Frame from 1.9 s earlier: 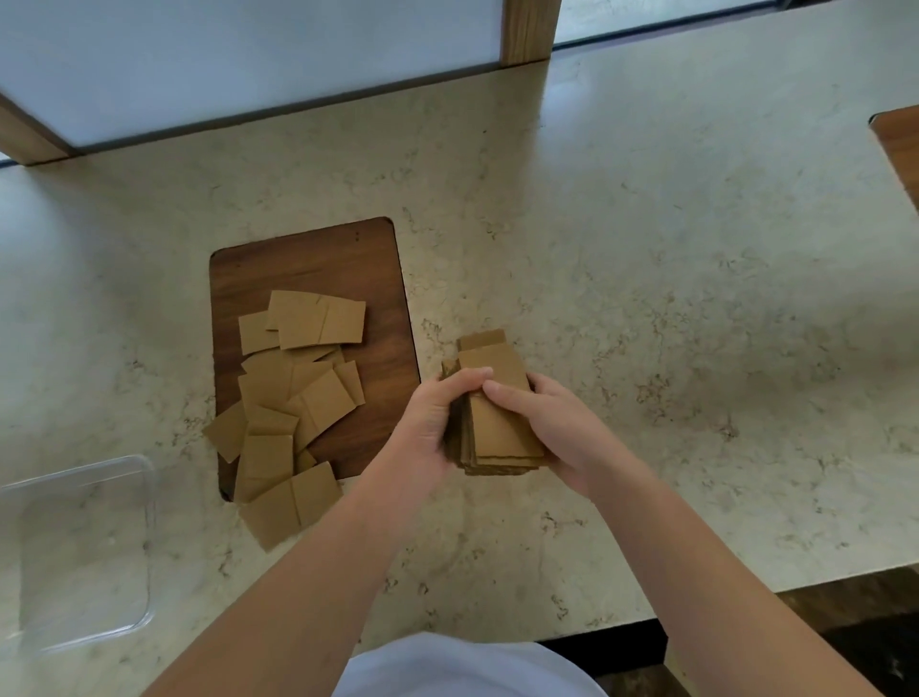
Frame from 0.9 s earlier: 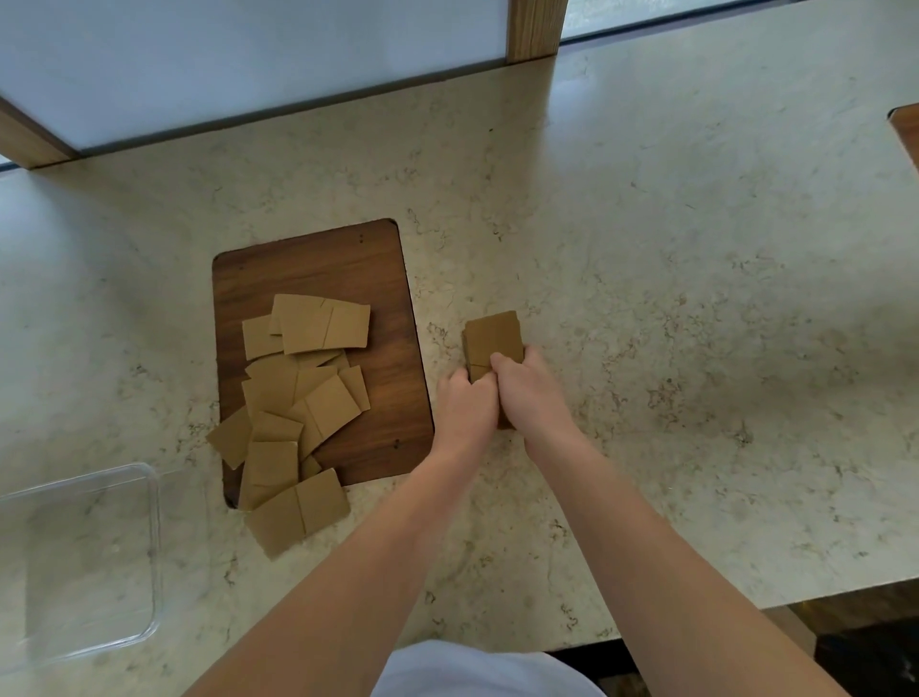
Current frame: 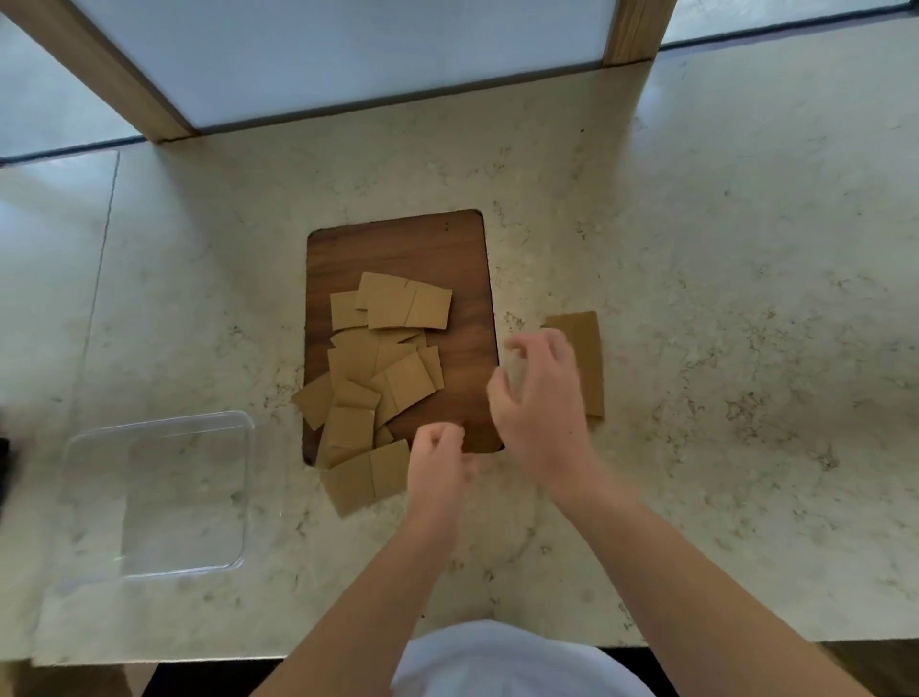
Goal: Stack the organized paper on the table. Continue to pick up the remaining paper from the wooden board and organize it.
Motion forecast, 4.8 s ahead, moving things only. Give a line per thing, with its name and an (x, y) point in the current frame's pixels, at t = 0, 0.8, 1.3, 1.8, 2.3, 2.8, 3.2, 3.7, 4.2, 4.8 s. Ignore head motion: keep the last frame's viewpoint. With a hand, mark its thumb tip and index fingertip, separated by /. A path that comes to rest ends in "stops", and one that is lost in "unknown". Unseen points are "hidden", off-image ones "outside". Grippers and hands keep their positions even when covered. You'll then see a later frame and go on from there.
second bunch of brown paper sleeves: (366, 477) (349, 519) (309, 557) (329, 539) (320, 526) (345, 528) (361, 513) (359, 526) stops
folded brown paper sleeve: (346, 431) (346, 431) (344, 455) (340, 480) (311, 527) hidden hidden hidden hidden hidden
folded brown paper sleeve: hidden hidden hidden (315, 430) (318, 435) (352, 450) (345, 477) (342, 527) hidden hidden
folded brown paper sleeve: (402, 385) (402, 385) (402, 385) (402, 385) (402, 385) (402, 385) (402, 385) (401, 415) (386, 456) (363, 518)
left hand: (456, 434)/(462, 432) (333, 483)/(356, 472) (299, 490)/(337, 494) (290, 481)/(330, 464) (281, 472)/(320, 462) (338, 469)/(357, 461) (351, 453)/(372, 448) (335, 458)/(372, 462) (329, 450)/(367, 453) (354, 469)/(366, 455)
right hand: (497, 370)/(505, 344) (370, 460)/(391, 484) (342, 448)/(371, 410) (379, 487)/(378, 489) (329, 428)/(338, 371) (376, 414)/(389, 425) (380, 476)/(380, 500) (413, 426)/(396, 378) (385, 434)/(387, 427) (383, 426)/(398, 409)

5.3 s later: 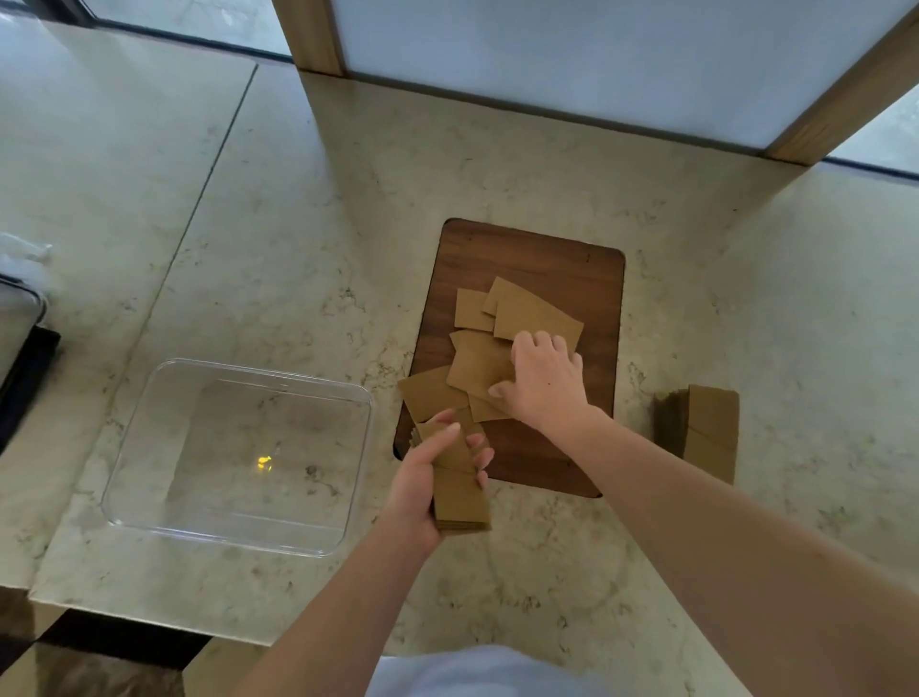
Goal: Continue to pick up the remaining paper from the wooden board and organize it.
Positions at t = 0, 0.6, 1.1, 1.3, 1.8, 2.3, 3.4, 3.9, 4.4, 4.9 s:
second bunch of brown paper sleeves: (457, 481) (462, 494) (457, 502) (471, 503) (446, 528) (441, 508) (442, 512) (451, 498) (433, 506) (468, 465)
folded brown paper sleeve: (485, 369) (460, 487) hidden hidden hidden hidden hidden hidden hidden hidden
folded brown paper sleeve: (490, 408) (513, 396) (523, 414) (470, 487) hidden hidden hidden hidden hidden hidden
folded brown paper sleeve: (429, 392) (429, 392) (429, 392) (429, 392) (432, 391) (444, 354) (442, 501) hidden hidden hidden
folded brown paper sleeve: hidden hidden hidden (518, 381) (518, 381) (518, 381) (524, 405) (440, 484) hidden hidden
folded brown paper sleeve: (457, 430) (457, 430) (457, 430) (457, 430) (457, 430) (457, 430) (457, 430) (457, 430) (459, 406) (470, 455)
left hand: (469, 434)/(464, 414) (471, 449)/(467, 427) (468, 442)/(460, 436) (491, 462)/(474, 448) (442, 454)/(458, 448) (409, 434)/(447, 439) (395, 435)/(450, 441) (457, 465)/(445, 428) (377, 433)/(441, 433) (462, 404)/(462, 392)
right hand: (493, 381)/(515, 357) (524, 421)/(527, 407) (523, 397)/(529, 417) (480, 465)/(471, 493) (452, 410)/(433, 359) (457, 341)/(467, 340) (522, 389)/(526, 397) (485, 409)/(481, 408) (471, 397)/(474, 402) (513, 386)/(506, 363)

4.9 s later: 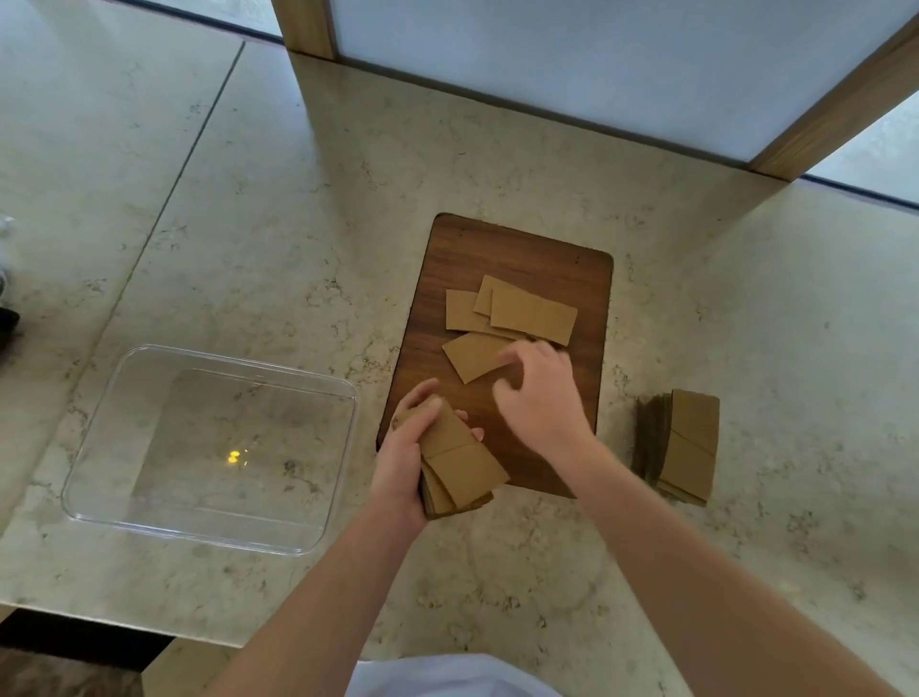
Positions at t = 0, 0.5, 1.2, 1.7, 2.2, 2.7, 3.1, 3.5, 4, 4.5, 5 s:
second bunch of brown paper sleeves: (452, 463) (440, 443) (501, 456) (482, 454) (487, 378) (481, 398) (469, 377) (450, 390) (464, 395) (444, 402) (471, 435)
folded brown paper sleeve: (534, 315) (522, 309) (537, 390) (517, 431) (497, 357) hidden hidden hidden hidden hidden hidden
folded brown paper sleeve: (500, 300) (500, 300) (500, 300) (500, 300) (512, 314) (478, 349) (464, 361) (445, 385) hidden hidden hidden
folded brown paper sleeve: (468, 312) (468, 312) (468, 312) (468, 312) (468, 312) (468, 312) (468, 312) (482, 311) (463, 357) (441, 387) hidden
folded brown paper sleeve: (480, 355) (480, 355) (480, 355) (480, 355) (480, 355) (480, 355) (480, 355) (480, 355) (480, 355) (484, 354) (481, 407)
left hand: (447, 401)/(447, 388) (424, 372)/(451, 377) (509, 383)/(520, 386) (467, 381)/(500, 393) (475, 302)/(493, 315) (488, 332)/(475, 335) (480, 324)/(453, 312) (461, 360)/(455, 327) (465, 332)/(461, 325) (423, 339)/(443, 340) (468, 377)/(485, 375)
right hand: (499, 384)/(493, 360) (519, 333)/(527, 291) (534, 351)/(525, 347) (514, 391)/(516, 373) (515, 327)/(543, 290) (483, 365)/(487, 360) (466, 330)/(476, 348) (485, 330)/(504, 295) (453, 366)/(473, 379) (487, 370)/(493, 326) (478, 399)/(495, 390)

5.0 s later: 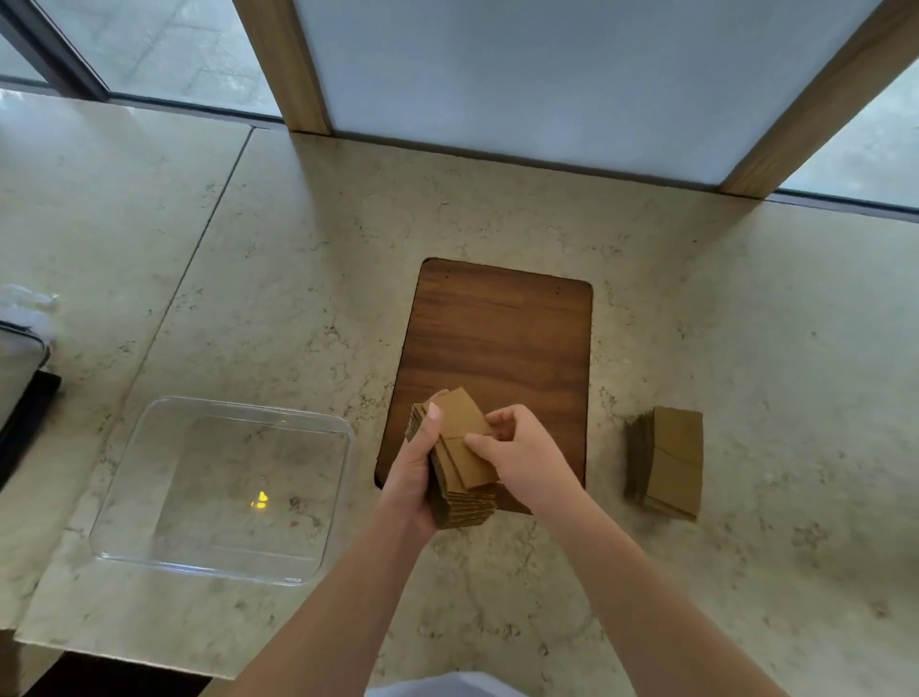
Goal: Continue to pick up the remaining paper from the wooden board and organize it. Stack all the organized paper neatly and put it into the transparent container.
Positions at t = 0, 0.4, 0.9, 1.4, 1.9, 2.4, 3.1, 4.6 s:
stack of brown paper sleeves: (668, 461) (668, 461) (661, 455) (652, 444) (653, 441) (660, 441) (664, 445) (646, 472)
second bunch of brown paper sleeves: (457, 463) (515, 471) (689, 444) (678, 440) (678, 437) (687, 438) (693, 437) hidden
folded brown paper sleeve: (467, 435) (518, 460) hidden hidden hidden hidden hidden hidden
left hand: (448, 407)/(471, 404) (524, 445)/(523, 406) (710, 435)/(655, 404) (692, 435)/(657, 424) (663, 394)/(626, 397) (737, 382)/(707, 367) (755, 377)/(686, 389) (662, 467)/(660, 433)
right hand: (464, 427)/(481, 418) (519, 461)/(523, 485) (692, 452)/(691, 461) (684, 444)/(693, 457) (684, 447)/(701, 456) (696, 457)/(706, 451) (714, 500)/(664, 498) (671, 500)/(665, 500)

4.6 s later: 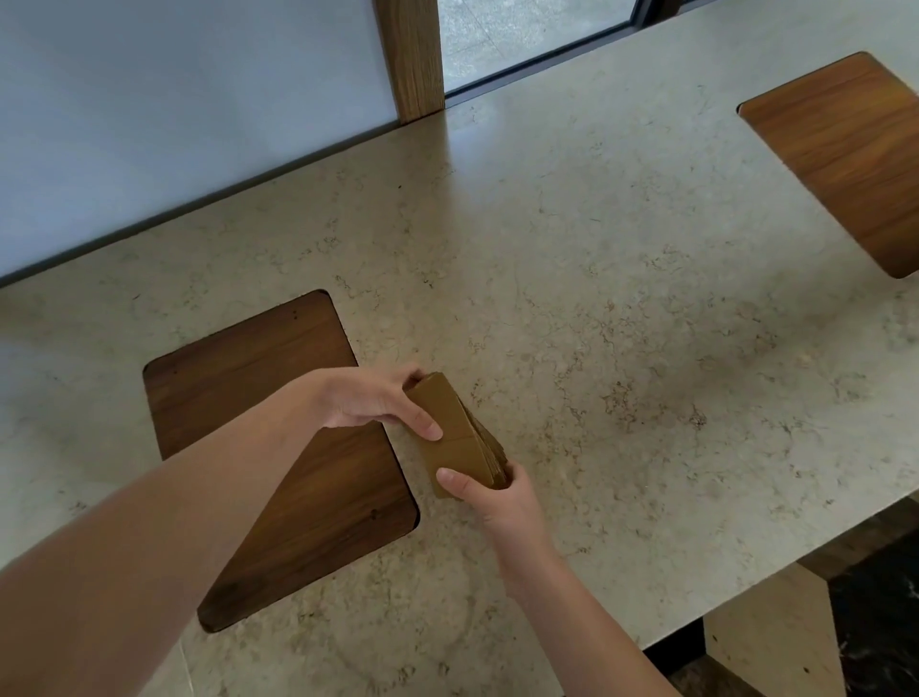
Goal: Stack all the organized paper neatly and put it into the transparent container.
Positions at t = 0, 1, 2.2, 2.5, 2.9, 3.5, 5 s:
stack of brown paper sleeves: (457, 434) (409, 536) (395, 596) (394, 599) (395, 601) (401, 586) outside
left hand: (432, 440)/(441, 396) (417, 608)/(359, 492) (411, 653)/(326, 548) (401, 651)/(329, 556) (406, 664)/(328, 557) (399, 651)/(339, 556) outside/(96, 696)
right hand: (435, 477)/(479, 452) (420, 602)/(437, 460) (414, 649)/(417, 504) (417, 641)/(404, 520) (426, 651)/(420, 505) (430, 627)/(412, 513) outside/(103, 670)

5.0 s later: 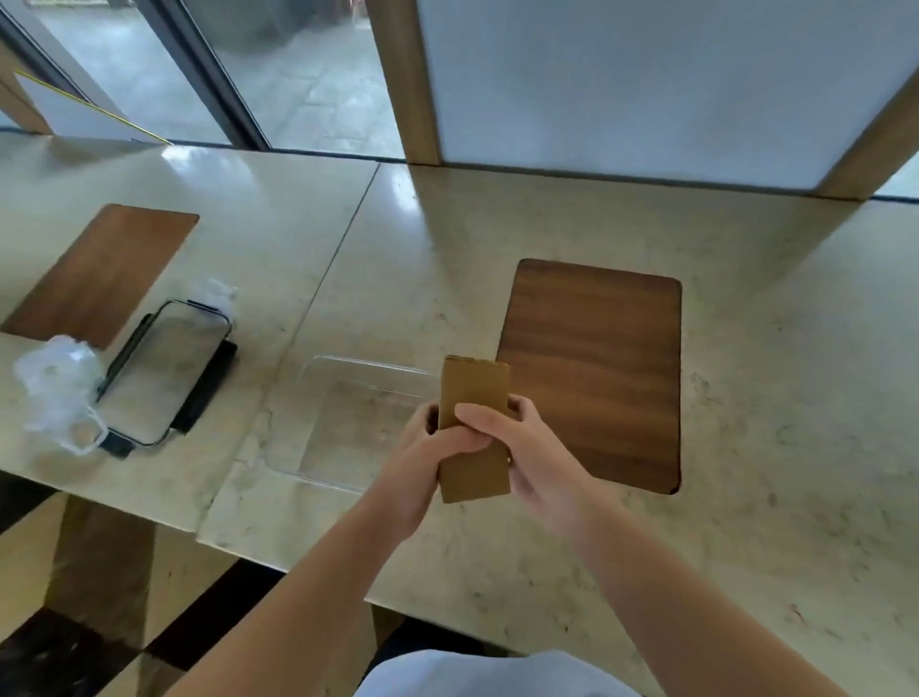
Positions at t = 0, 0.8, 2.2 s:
stack of brown paper sleeves: (474, 428) (327, 413) (315, 416)
left hand: (490, 440)/(476, 409) (335, 401)/(337, 410) (318, 394)/(301, 364)
right hand: (453, 416)/(480, 400) (306, 387)/(314, 406) (312, 382)/(333, 406)

